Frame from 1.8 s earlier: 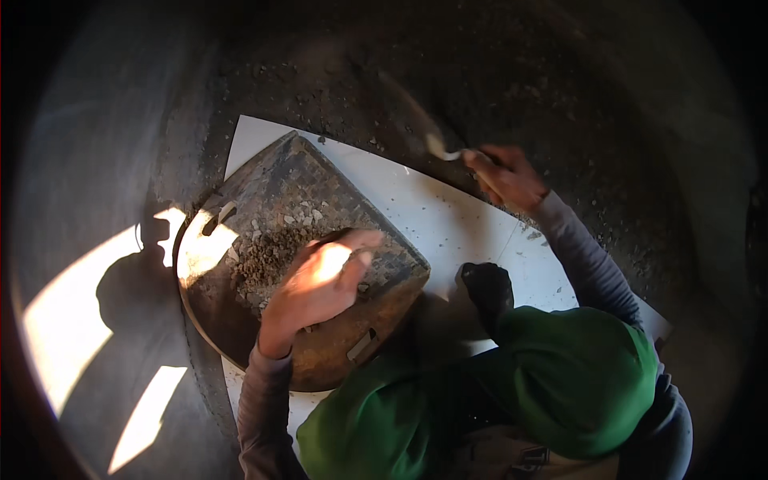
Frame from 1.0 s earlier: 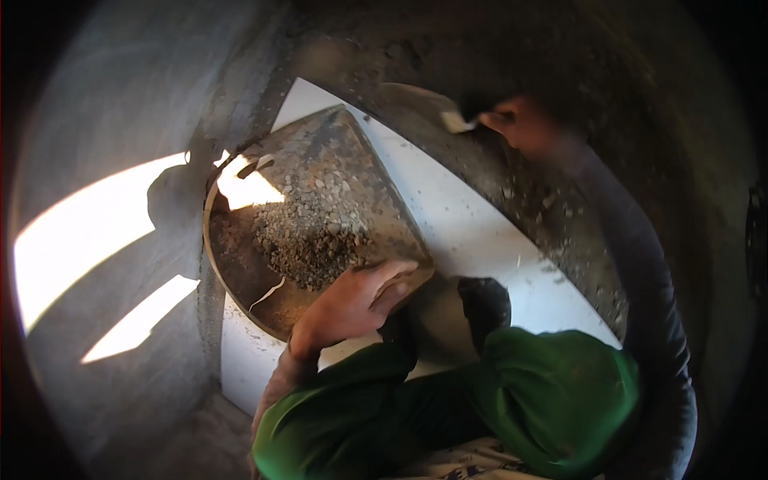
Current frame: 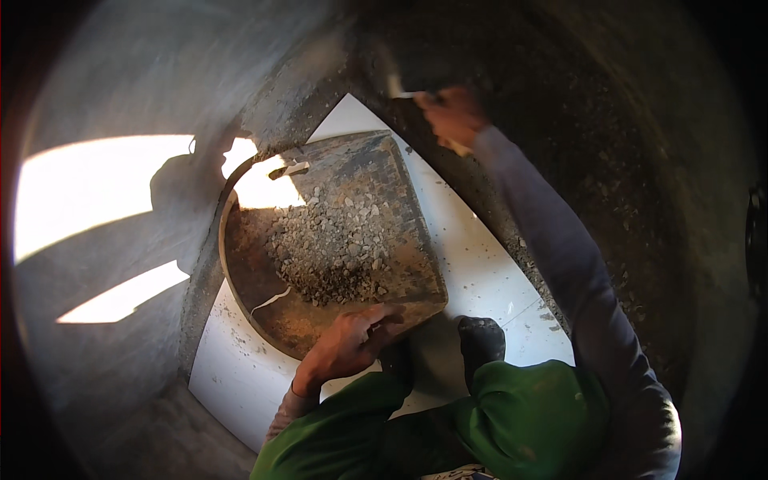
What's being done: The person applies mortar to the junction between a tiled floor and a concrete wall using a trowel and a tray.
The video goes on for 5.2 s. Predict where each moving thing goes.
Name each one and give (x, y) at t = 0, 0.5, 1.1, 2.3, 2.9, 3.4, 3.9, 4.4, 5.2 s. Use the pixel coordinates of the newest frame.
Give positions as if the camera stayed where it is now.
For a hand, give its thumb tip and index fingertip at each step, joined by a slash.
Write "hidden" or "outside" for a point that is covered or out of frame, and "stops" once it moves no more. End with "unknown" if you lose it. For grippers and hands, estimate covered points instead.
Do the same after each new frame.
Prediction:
steel trowel with wooden handle: (394, 79) (390, 45) (446, 3) (456, 77) (495, 64) (509, 145) (550, 149) (486, 62) (510, 146)
left hand: (388, 325)/(395, 306) (376, 317)/(387, 303) (341, 295)/(348, 286) (353, 288)/(357, 272) (335, 313)/(339, 297) (355, 307)/(358, 290) (361, 302)/(366, 285) (358, 308)/(362, 290) (377, 312)/(383, 295)
right hand: (412, 97)/(431, 123) (403, 61)/(410, 78) (437, 23)/(438, 28) (448, 97)/(448, 110) (493, 90)/(493, 98) (512, 185)/(512, 191) (547, 179)/(544, 189) (491, 129)/(498, 134) (530, 176)/(533, 185)

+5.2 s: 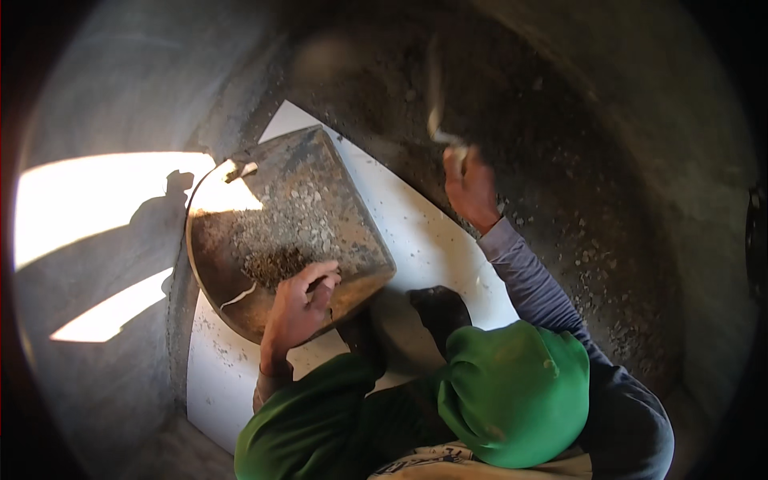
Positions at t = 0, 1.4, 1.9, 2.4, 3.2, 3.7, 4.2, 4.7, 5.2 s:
steel trowel with wooden handle: (434, 115) (457, 183) (521, 200) (509, 152) (513, 158) (501, 163) (472, 167) (392, 93) (504, 50)
left hand: (328, 281)/(333, 265) (376, 180)/(357, 145) (341, 193)/(327, 159) (322, 203)/(309, 174) (331, 185)/(331, 162) (322, 185)/(322, 159) (359, 166)/(335, 137) (342, 190)/(331, 153) (327, 211)/(325, 189)
right hand: (455, 137)/(463, 148) (495, 202)/(508, 203) (546, 226)/(547, 223) (534, 183)/(537, 194) (523, 198)/(528, 209) (503, 213)/(514, 217) (485, 202)/(493, 211) (411, 130)/(419, 144) (510, 87)/(504, 97)

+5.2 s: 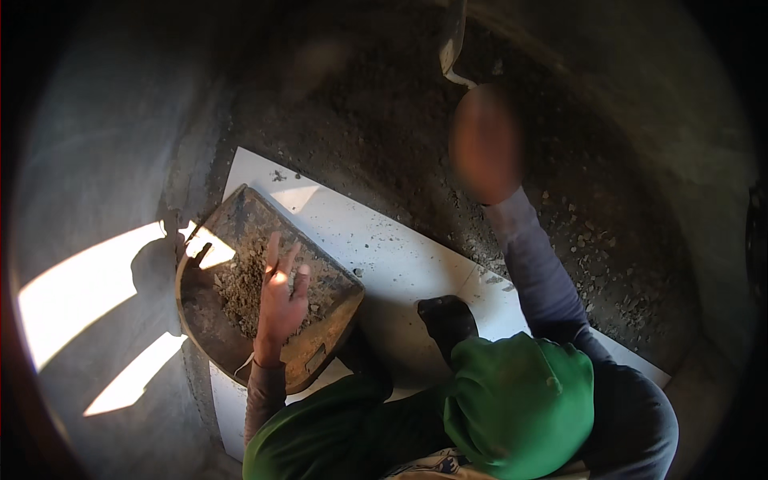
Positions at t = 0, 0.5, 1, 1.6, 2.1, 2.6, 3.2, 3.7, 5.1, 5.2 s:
steel trowel with wooden handle: (450, 53) (433, 93) (452, 129) (459, 152) (504, 87) (325, 28) (309, 41) (297, 115) (267, 92) (269, 90)
left hand: (303, 269)/(297, 246) (270, 270)/(268, 242) (256, 185)/(259, 154) (258, 275)/(267, 251) (225, 290)/(223, 271) (239, 304)/(239, 290) (246, 328)/(245, 315) (255, 343)/(252, 324) (278, 150)/(253, 149) (270, 150)/(245, 149)
right hand: (464, 97)/(462, 107) (455, 133)/(460, 142) (459, 174)/(462, 183) (463, 191)/(463, 202) (501, 108)/(500, 124) (327, 37)/(335, 51) (322, 49)/(337, 62) (314, 129)/(329, 140) (286, 92)/(298, 104) (283, 98)/(295, 111)

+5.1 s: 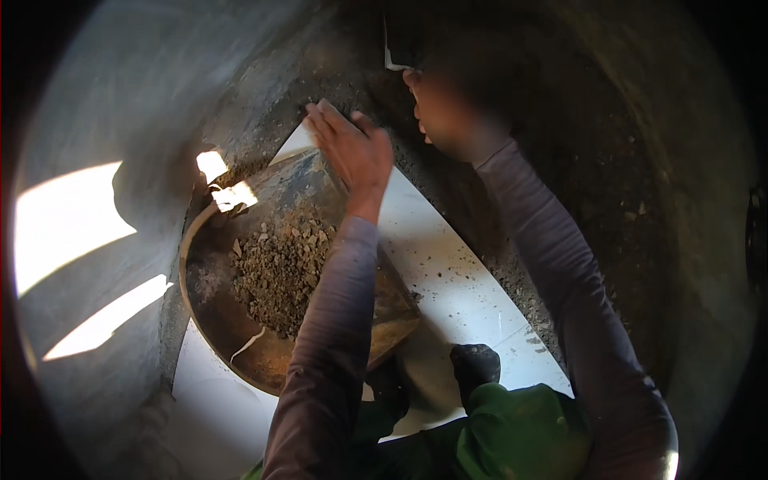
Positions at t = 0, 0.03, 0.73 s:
steel trowel with wooden handle: (389, 53) (390, 51) (419, 38)
left hand: (366, 125)/(332, 109) (355, 120)/(321, 106) (344, 118)/(315, 112)
right hand: (416, 66)/(416, 84) (406, 69)/(408, 89) (442, 51)/(440, 79)

